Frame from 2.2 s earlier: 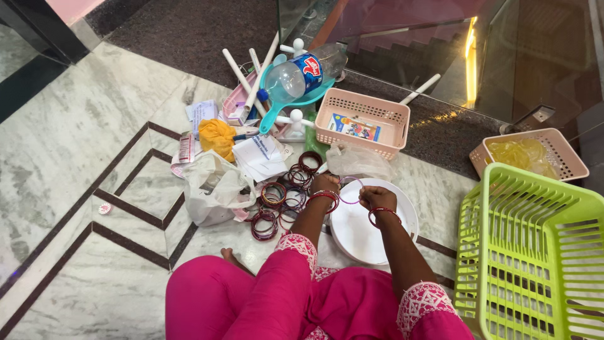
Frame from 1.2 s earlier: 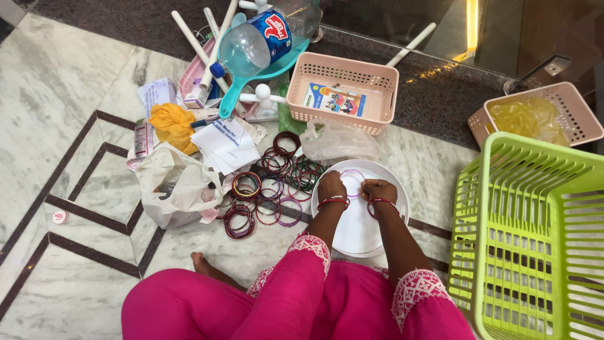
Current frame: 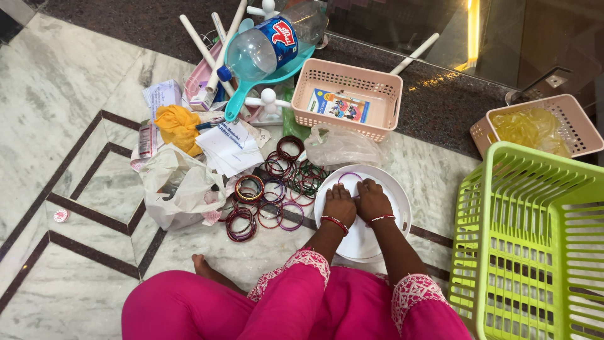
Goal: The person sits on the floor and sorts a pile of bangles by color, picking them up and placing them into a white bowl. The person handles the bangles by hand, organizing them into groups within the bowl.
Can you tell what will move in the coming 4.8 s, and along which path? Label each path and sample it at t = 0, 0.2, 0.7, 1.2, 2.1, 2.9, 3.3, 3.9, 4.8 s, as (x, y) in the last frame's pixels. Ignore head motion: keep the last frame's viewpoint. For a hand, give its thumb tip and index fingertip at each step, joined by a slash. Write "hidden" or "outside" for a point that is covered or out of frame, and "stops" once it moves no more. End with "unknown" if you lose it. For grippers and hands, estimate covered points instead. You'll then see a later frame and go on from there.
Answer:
left hand: (350, 202)/(345, 189) (351, 206)/(345, 186) (349, 201)/(344, 180) (347, 195)/(341, 172) (304, 192)/(306, 166) (280, 201)/(281, 203) (280, 201)/(280, 203) (275, 192)/(276, 186) (292, 178)/(294, 174)
right hand: (357, 200)/(360, 185) (353, 205)/(358, 184) (349, 200)/(357, 178) (345, 195)/(355, 172) (311, 187)/(318, 167) (294, 218)/(297, 217) (293, 217)/(298, 215) (302, 197)/(303, 199) (315, 189)/(318, 188)

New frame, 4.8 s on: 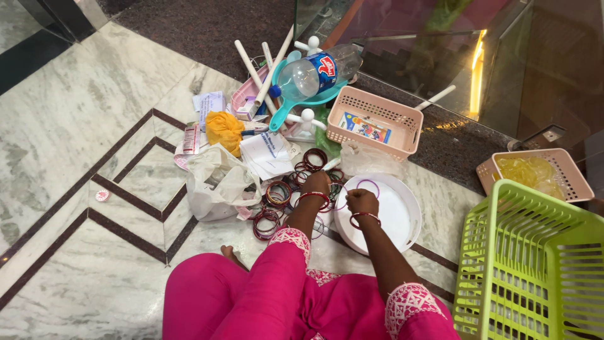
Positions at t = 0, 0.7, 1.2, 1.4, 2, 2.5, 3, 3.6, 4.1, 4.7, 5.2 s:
purple bangle: (332, 192) (369, 194) (369, 190) stops
purple bangle: (309, 225) (309, 225) (309, 225) (309, 225) hidden hidden (313, 228) (312, 232) (326, 205) (364, 191) (367, 188)
left hand: (326, 184)/(327, 181) (358, 188)/(359, 186) (365, 195)/(364, 187) (367, 200)/(366, 187) (364, 180)/(365, 176) (312, 210)/(308, 209) (304, 210)/(305, 212) (302, 207)/(303, 209) (312, 195)/(316, 197) (353, 183)/(353, 181) (364, 194)/(359, 184)
right hand: (347, 196)/(349, 195) (383, 196)/(383, 196) (382, 196)/(383, 192) (379, 195)/(381, 191) (368, 188)/(368, 186) (317, 224)/(323, 218) (322, 223)/(324, 223) (323, 228)/(326, 228) (336, 203)/(342, 208) (376, 193)/(374, 196) (383, 190)/(388, 187)

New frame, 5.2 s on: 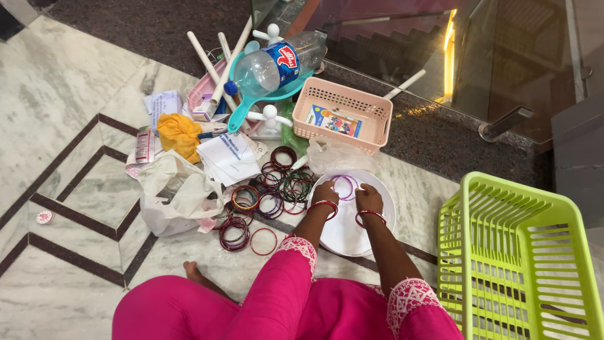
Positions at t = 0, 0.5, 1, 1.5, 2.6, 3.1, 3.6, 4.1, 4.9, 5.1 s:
left hand: (338, 194)/(333, 184) (336, 196)/(333, 183) (336, 196)/(333, 181) (341, 208)/(338, 190) (343, 204)/(342, 187) (274, 190)/(275, 194) (271, 208)/(269, 208) (274, 205)/(268, 199) (275, 197)/(273, 200) (273, 195)/(275, 198)
right hand: (357, 189)/(362, 186) (354, 185)/(360, 183) (356, 185)/(360, 184) (346, 211)/(351, 190) (346, 210)/(352, 190) (302, 196)/(303, 195) (279, 210)/(277, 207) (286, 205)/(286, 199) (279, 206)/(279, 202) (285, 203)/(290, 190)

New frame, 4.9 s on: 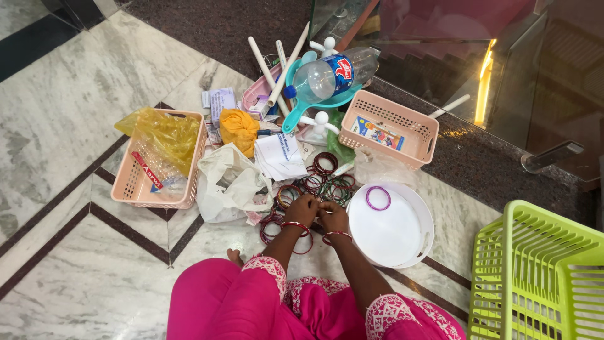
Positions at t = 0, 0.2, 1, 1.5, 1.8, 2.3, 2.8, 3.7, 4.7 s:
blue bangle: (318, 206) (320, 204) (363, 196) (401, 212) (398, 214) (394, 211) stops
left hand: (318, 199)/(314, 202) (316, 197)/(316, 200) (310, 215)/(310, 215) (391, 234)/(397, 214) (392, 239)/(400, 220) (393, 238)/(400, 218) (382, 216)/(382, 203) (377, 209)/(376, 207) (373, 213)/(372, 211)
right hand: (319, 208)/(320, 205) (325, 206)/(331, 195) (375, 197)/(377, 194) (412, 215)/(415, 215) (407, 219)/(416, 218) (405, 220)/(408, 221) (405, 217)/(406, 214) (399, 215)/(396, 213) (392, 217)/(392, 212)

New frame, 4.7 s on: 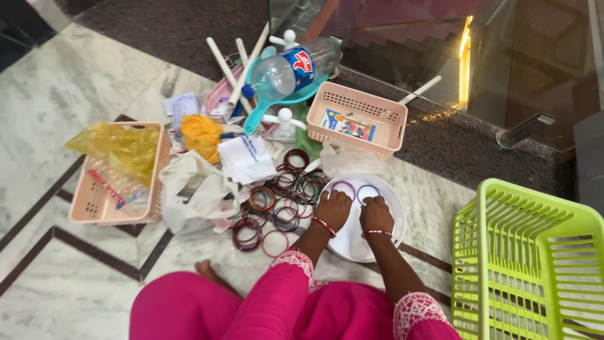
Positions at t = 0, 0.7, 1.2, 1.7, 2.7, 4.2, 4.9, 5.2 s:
blue bangle: (286, 218) (286, 218) (286, 218) (286, 218) (286, 214) (351, 198) (363, 195) (363, 194)
left hand: (344, 205)/(343, 203) (273, 228)/(272, 208) (265, 233)/(261, 221) (272, 218)/(273, 218) (281, 211)/(281, 208) (339, 197)/(336, 193) (350, 194)/(353, 192) (351, 193)/(352, 190)
right hand: (363, 207)/(364, 202) (331, 232)/(328, 209) (309, 232)/(309, 222) (296, 227)/(297, 225) (289, 206)/(289, 208) (359, 208)/(357, 207) (371, 203)/(373, 202) (370, 204)/(371, 203)

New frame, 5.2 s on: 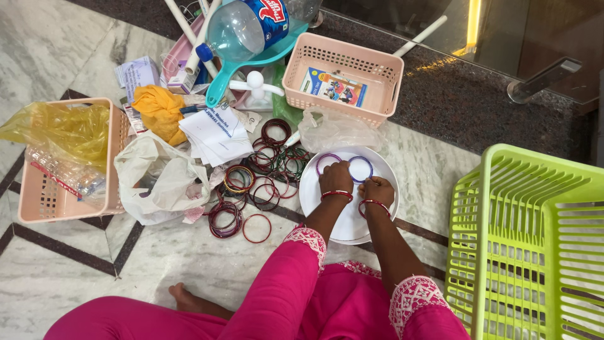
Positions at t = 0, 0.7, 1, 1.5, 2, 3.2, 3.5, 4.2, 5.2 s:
left hand: (346, 169)/(347, 165) (354, 190)/(352, 189) (351, 196)/(350, 191) (344, 202)/(342, 190) (321, 195)/(320, 177) (236, 193)/(236, 195) (239, 192)/(239, 193) (237, 194)/(237, 190) (247, 213)/(253, 211)
right hand: (368, 179)/(370, 178) (369, 183)/(367, 186) (367, 187)/(365, 188) (357, 189)/(358, 190) (353, 181)/(354, 180) (274, 215)/(274, 212) (276, 214)/(276, 212) (276, 211)/(276, 204) (282, 207)/(282, 206)

